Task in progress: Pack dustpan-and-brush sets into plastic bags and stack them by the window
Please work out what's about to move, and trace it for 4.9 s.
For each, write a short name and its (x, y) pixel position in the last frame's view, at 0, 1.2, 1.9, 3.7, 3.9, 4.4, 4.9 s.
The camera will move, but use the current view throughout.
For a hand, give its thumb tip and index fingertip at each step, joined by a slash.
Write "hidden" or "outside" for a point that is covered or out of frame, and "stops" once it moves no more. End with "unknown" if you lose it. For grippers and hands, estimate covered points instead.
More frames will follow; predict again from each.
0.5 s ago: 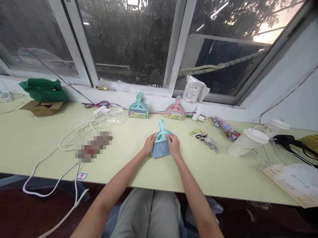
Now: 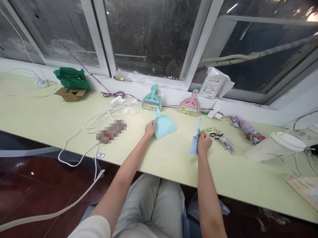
light blue dustpan: (163, 126) (181, 146) (177, 143) (167, 122) (168, 124) (172, 124) (173, 123)
small blue brush: hidden (179, 147) (177, 145) (167, 125) (167, 126) (173, 125) (173, 124)
colourful paper label: (212, 131) (212, 131) (212, 131) hidden (174, 129) (178, 128) (178, 127)
left hand: (156, 122)/(157, 123) (168, 136)/(170, 137) (168, 136)/(171, 137) (164, 122)/(162, 119) (167, 124)/(165, 121) (172, 129)/(168, 122) (172, 127)/(170, 122)

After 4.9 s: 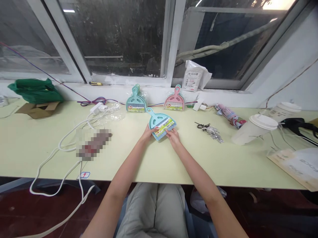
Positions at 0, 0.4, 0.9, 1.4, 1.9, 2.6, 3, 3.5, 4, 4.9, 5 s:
light blue dustpan: (160, 124) (165, 121) (166, 122) (165, 126) (159, 131) (158, 125) (160, 123) (163, 124) (164, 125) (163, 122) (164, 122)
small blue brush: (160, 124) (165, 122) (166, 123) (165, 127) (160, 131) (159, 126) (161, 123) (164, 124) (164, 126) (164, 123) (164, 123)
colourful paper label: (164, 128) (169, 126) (170, 127) (170, 129) (164, 132) (162, 129) (165, 129) (166, 131) (167, 132) (166, 129) (167, 127)
clear plastic bag: (111, 113) (110, 115) (139, 133) (141, 127) (140, 121) (149, 120) (156, 121) (162, 124) stops
left hand: (159, 128)/(157, 123) (131, 121)/(128, 116) (123, 137)/(123, 138) (142, 135)/(143, 137) (140, 126)/(142, 125) (147, 121)/(146, 119) (159, 128)/(150, 120) (162, 131)/(154, 118) (161, 131)/(154, 119) (157, 127)/(156, 124) (154, 125)/(155, 122)
right hand: (165, 129)/(168, 126) (170, 128)/(172, 125) (171, 129)/(173, 125) (172, 130)/(174, 127) (167, 133)/(168, 129) (165, 130)/(166, 128) (166, 130)/(168, 128) (173, 125)/(171, 126) (174, 124)/(170, 126) (167, 128)/(169, 127) (168, 128)/(169, 126)

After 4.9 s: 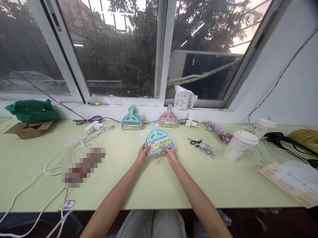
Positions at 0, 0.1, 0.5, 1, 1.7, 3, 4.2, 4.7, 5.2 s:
light blue dustpan: (158, 139) (159, 139) (157, 139) (148, 147) (157, 142) (153, 144) (169, 122) (168, 119) (168, 119)
small blue brush: (158, 140) (159, 140) (157, 140) (149, 147) (157, 142) (154, 144) (168, 124) (168, 120) (168, 121)
colourful paper label: (160, 146) (161, 144) (161, 146) (152, 152) (159, 148) (155, 150) (168, 129) (168, 125) (168, 126)
clear plastic bag: (158, 141) (159, 141) (157, 142) (149, 149) (157, 144) (154, 146) (168, 124) (168, 120) (168, 120)
left hand: (152, 145)/(151, 142) (149, 142)/(150, 139) (134, 139)/(147, 136) (142, 142)/(152, 142) (151, 146)/(149, 146) (147, 145)/(146, 141) (160, 130)/(160, 125) (160, 124)/(160, 120) (161, 124)/(158, 121)
right hand: (162, 145)/(164, 144) (162, 145)/(164, 143) (162, 146)/(162, 143) (155, 150)/(156, 148) (160, 148)/(161, 146) (163, 147)/(163, 141) (176, 128)/(178, 126) (175, 122)/(180, 118) (176, 122)/(181, 119)

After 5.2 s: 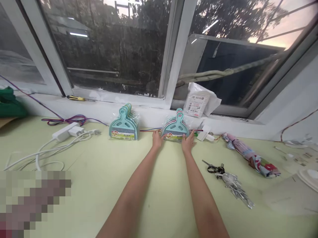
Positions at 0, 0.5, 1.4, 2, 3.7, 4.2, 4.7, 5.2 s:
light blue dustpan: (123, 126) (123, 126) (123, 126) (123, 127) (166, 163) (169, 160) (165, 160) (165, 160)
small blue brush: (123, 129) (123, 129) (123, 129) (123, 129) (167, 165) (170, 162) (165, 161) (165, 162)
colourful paper label: (122, 136) (122, 136) (122, 136) (123, 137) (169, 174) (172, 171) (168, 169) (167, 170)
clear plastic bag: (123, 128) (123, 128) (123, 128) (123, 128) (166, 165) (169, 162) (163, 161) (163, 161)
bagged teal dustpan set: hidden hidden hidden hidden (116, 142) (122, 142) (126, 124) (126, 122)
left hand: (165, 135)/(162, 130) (159, 150)/(156, 141) (157, 154)/(161, 151) (114, 136)/(107, 129) (125, 159)/(125, 150) (112, 149)/(107, 149) (121, 129)/(115, 127) (123, 131)/(114, 124)
right hand: (186, 134)/(194, 129) (174, 152)/(171, 148) (178, 147)/(174, 146) (163, 190)/(158, 180) (173, 188)/(175, 179) (174, 180)/(177, 173) (172, 174)/(174, 170) (174, 175)/(175, 170)

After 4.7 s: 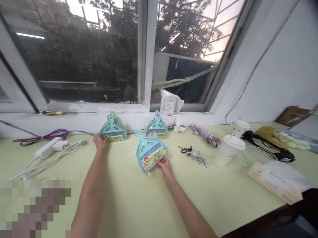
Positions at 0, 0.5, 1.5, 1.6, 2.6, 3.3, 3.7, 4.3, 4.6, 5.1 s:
light blue dustpan: (157, 128) (157, 128) (157, 128) (157, 128) (157, 128) (157, 128) (157, 128) (156, 138) (156, 130) (157, 128)
small blue brush: (157, 130) (157, 130) (157, 130) (157, 130) (157, 130) (157, 130) (157, 130) (157, 140) (156, 132) (157, 130)
colourful paper label: (158, 135) (158, 135) (158, 135) (158, 135) (158, 135) (158, 135) (158, 135) (157, 146) (155, 137) (156, 135)
clear plastic bag: (157, 129) (157, 129) (157, 129) (157, 129) (157, 129) (157, 129) (157, 129) (157, 139) (157, 131) (158, 129)
light blue dustpan: (150, 151) (150, 152) (150, 159) (149, 158) (143, 165) (148, 173) (123, 174) stops
small blue brush: (151, 153) (151, 153) (152, 161) (151, 161) (144, 171) (148, 184) (156, 183) (154, 187) stops
colourful paper label: (154, 159) (153, 159) (155, 163) (154, 164) (189, 159) stops
clear plastic bag: (149, 153) (149, 153) (72, 159) (43, 180) stops
left hand: (109, 136)/(102, 135) (113, 136)/(104, 132) (46, 163)/(19, 169) (44, 164)/(9, 168) (130, 167)/(133, 164) (136, 172)/(139, 163) (108, 174)/(105, 173) (100, 170)/(104, 165) (100, 169)/(105, 165) (102, 169)/(107, 166)
right hand: (156, 158)/(158, 156) (157, 158)/(158, 156) (158, 168)/(160, 165) (157, 168)/(160, 165) (171, 158)/(165, 161) (158, 169)/(155, 172) (161, 165)/(160, 167) (159, 149)/(157, 137) (157, 139)/(158, 129) (158, 138)/(159, 128)

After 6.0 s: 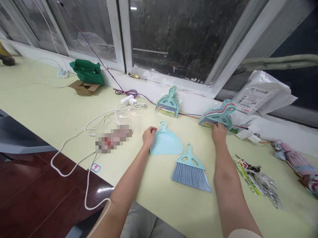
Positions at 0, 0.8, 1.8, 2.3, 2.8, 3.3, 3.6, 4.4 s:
colourful paper label: (210, 124) (210, 125) (217, 131) stops
light blue dustpan: (165, 141) (166, 141) (170, 148) (185, 166) (190, 162) (188, 161) (193, 146) (179, 140)
small blue brush: (190, 171) (190, 171) (199, 177) (185, 171) (190, 164) (188, 165) (191, 152) (180, 144)
colourful paper label: (247, 177) (247, 177) (247, 177) (247, 177) (247, 177) (247, 177) (247, 177) (202, 153)
left hand: (154, 131)/(158, 130) (154, 130)/(158, 130) (159, 140)/(159, 141) (175, 156)/(173, 158) (177, 155)/(180, 156) (178, 146)/(179, 140) (190, 151)/(189, 144) (178, 139)/(174, 135)
right hand: (214, 128)/(212, 126) (216, 125)/(222, 116) (197, 166)/(202, 162) (184, 157)/(186, 155) (184, 155)/(184, 153) (185, 151)/(184, 148) (205, 147)/(205, 142) (204, 152)/(203, 149)

